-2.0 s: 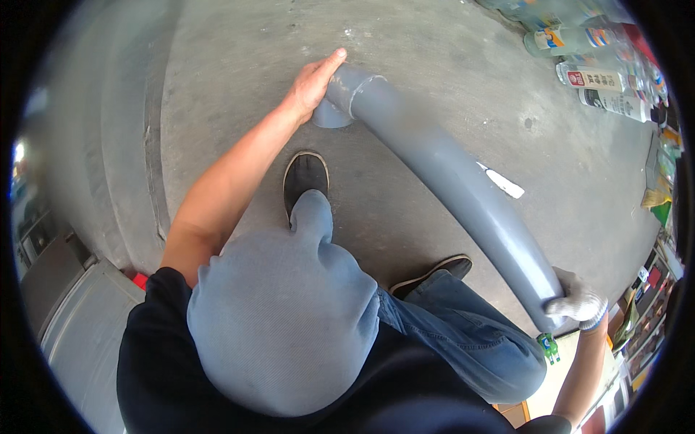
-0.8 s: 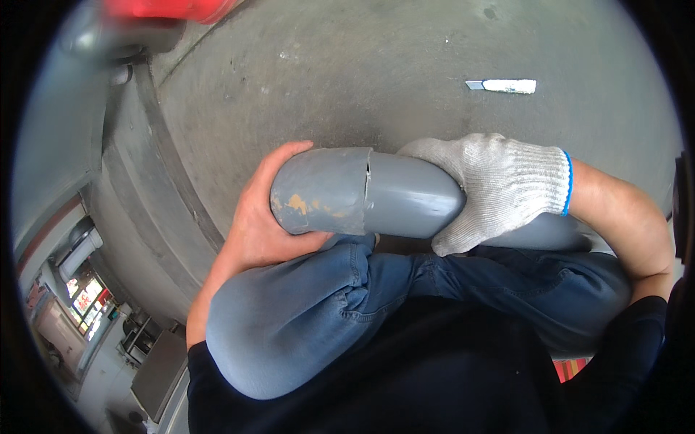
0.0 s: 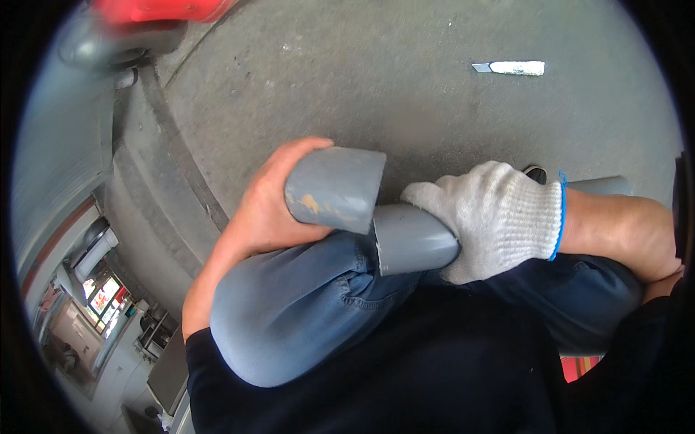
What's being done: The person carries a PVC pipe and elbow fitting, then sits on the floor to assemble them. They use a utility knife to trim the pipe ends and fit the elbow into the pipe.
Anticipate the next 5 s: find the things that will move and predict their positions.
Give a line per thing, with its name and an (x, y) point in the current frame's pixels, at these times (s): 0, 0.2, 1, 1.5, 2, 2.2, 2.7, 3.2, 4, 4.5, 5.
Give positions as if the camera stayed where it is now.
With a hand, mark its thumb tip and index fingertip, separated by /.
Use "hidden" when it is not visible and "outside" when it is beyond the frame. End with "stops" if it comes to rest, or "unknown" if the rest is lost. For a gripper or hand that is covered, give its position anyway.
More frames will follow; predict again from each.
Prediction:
long gray PVC pipe: (467, 230) (466, 210) (467, 161) (474, 113) hidden hidden hidden hidden hidden hidden hidden
gray PVC elbow fitting: (335, 189) (325, 180) (314, 175) (332, 152) (377, 104) (382, 104) outside hidden hidden hidden hidden
blue and white utility knife: (510, 68) (510, 68) (510, 68) (510, 68) (502, 67) (500, 66) (537, 7) outside hidden (579, 24) outside
left hand: (329, 222)/(327, 146) (324, 220)/(320, 137) (277, 197)/(343, 130) (290, 153)/(347, 117) (358, 59)/(394, 75) (357, 50)/(409, 68) outside unknown
right hand: (452, 262)/(427, 204) (454, 231)/(436, 177) (455, 211)/(426, 108) (460, 137)/(458, 86) (493, 80)/(494, 61) (515, 71)/(513, 60) outside/(497, 17) outside unknown

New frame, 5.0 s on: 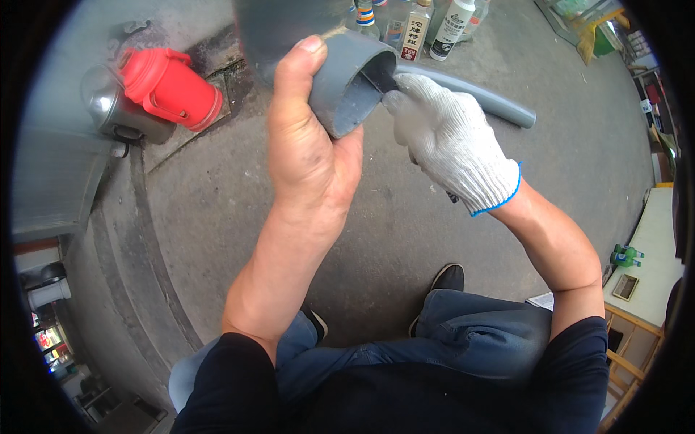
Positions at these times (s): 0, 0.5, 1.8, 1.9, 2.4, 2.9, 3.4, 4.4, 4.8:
gray PVC elbow fitting: (317, 49) (331, 58) (316, 45) (316, 46) (325, 57) (305, 52) (314, 52) (333, 64) (333, 53)
blue and white utility knife: (404, 125) (409, 171) (408, 159) (406, 175) (414, 218) (405, 131) (405, 203) (419, 161) (413, 183)
left hand: (303, 42)/(328, 31) (316, 57)/(331, 39) (269, 53)/(320, 23) (268, 54)/(315, 25) (281, 74)/(335, 34) (265, 53)/(303, 27) (267, 57)/(312, 26) (313, 56)/(340, 42) (311, 48)/(339, 28)
right hand: (394, 106)/(387, 79) (388, 115)/(384, 110) (382, 129)/(374, 113) (379, 130)/(370, 112) (366, 149)/(355, 178) (392, 117)/(389, 96) (369, 142)/(363, 162) (400, 114)/(395, 105) (383, 117)/(375, 129)

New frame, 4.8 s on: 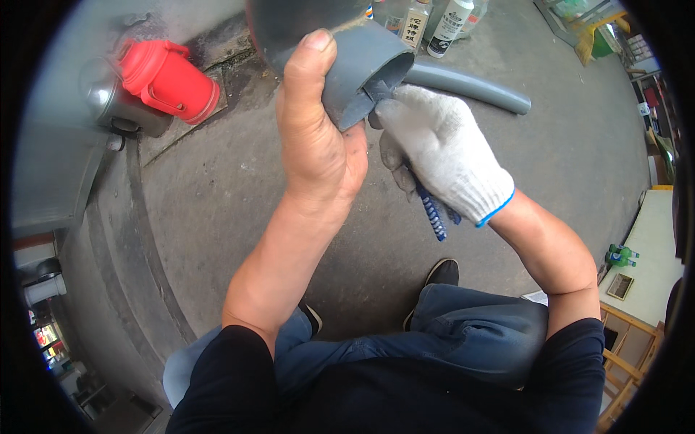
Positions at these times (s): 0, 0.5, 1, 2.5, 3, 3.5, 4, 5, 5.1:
gray PVC elbow fitting: (335, 43) (326, 43) (337, 47) (295, 40) (311, 50) (279, 42) (289, 50) (280, 50) (304, 51)
blue and white utility knife: (410, 168) (417, 139) (411, 162) (386, 85) (401, 186) (406, 153) (395, 176) (407, 175) (438, 180)
left hand: (313, 37)/(341, 20) (299, 32)/(334, 22) (315, 39)/(342, 23) (256, 54)/(317, 10) (277, 60)/(336, 22) (229, 67)/(308, 13) (238, 77)/(306, 20) (217, 109)/outside (270, 80)/outside
right hand: (381, 108)/(373, 120) (401, 107)/(390, 82) (392, 110)/(382, 115) (383, 111)/(395, 103) (374, 129)/(362, 120) (379, 115)/(373, 109) (368, 132)/(362, 128) (378, 103)/(365, 103) (396, 90)/(386, 86)

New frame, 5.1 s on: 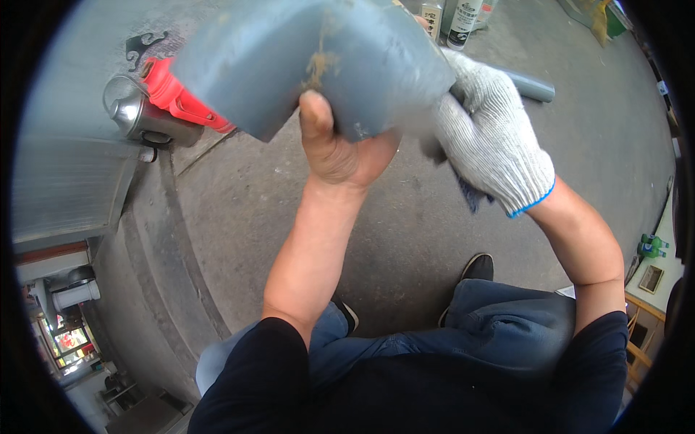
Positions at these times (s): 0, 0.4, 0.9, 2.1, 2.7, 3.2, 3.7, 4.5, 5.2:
gray PVC elbow fitting: (317, 60) (329, 62) (330, 68) (337, 65) (329, 56) (337, 60) (338, 55) (356, 52) (357, 63)
blue and white utility knife: (459, 171) (438, 117) (430, 157) (435, 168) (416, 61) (442, 151) (430, 172) (462, 110) (442, 142)
left hand: (286, 91)/(354, 4) (281, 50)/(345, 27) (275, 75)/(343, 38) (274, 82)/(321, 36) (268, 69)/(328, 17) (286, 72)/(341, 27) (258, 84)/(374, 26) (298, 41)/(361, 26) (303, 59)/(351, 41)
right hand: (410, 88)/(401, 84) (415, 87)/(421, 81) (399, 116)/(395, 107) (404, 113)/(396, 114) (419, 80)/(428, 77) (412, 102)/(406, 104) (388, 116)/(376, 129) (425, 71)/(433, 66) (413, 98)/(413, 106)

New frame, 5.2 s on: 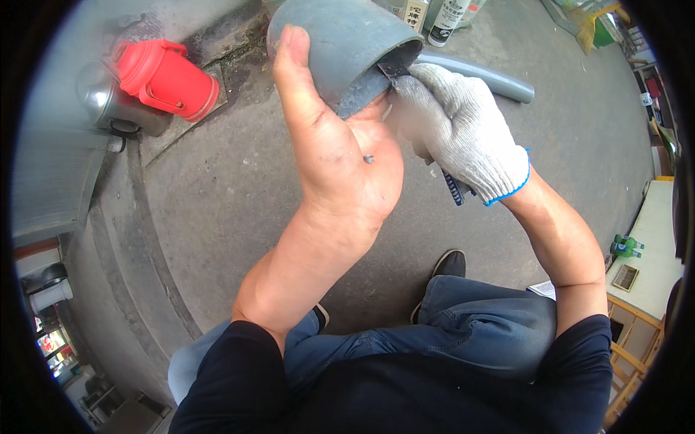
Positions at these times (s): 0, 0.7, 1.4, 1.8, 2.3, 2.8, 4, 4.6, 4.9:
gray PVC elbow fitting: (342, 46) (347, 40) (345, 43) (351, 41) (376, 40) (359, 49) stops
blue and white utility knife: (426, 136) (430, 157) (423, 150) (440, 167) (422, 54) (447, 92) (423, 43) (433, 154) (431, 168)
left hand: (283, 37)/(337, 23) (266, 37)/(334, 2) (254, 56)/(332, 11) (214, 80)/outside (326, 16)/(366, 18) (295, 20)/(357, 9) (263, 26)/outside (255, 41)/outside (294, 37)/(336, 13)
right hand: (399, 87)/(397, 96) (401, 87)/(382, 92) (393, 100)/(382, 97) (394, 87)/(381, 103) (418, 64)/(425, 64) (420, 66)/(423, 60) (417, 64)/(425, 62) (400, 93)/(395, 94) (395, 95)/(381, 112)

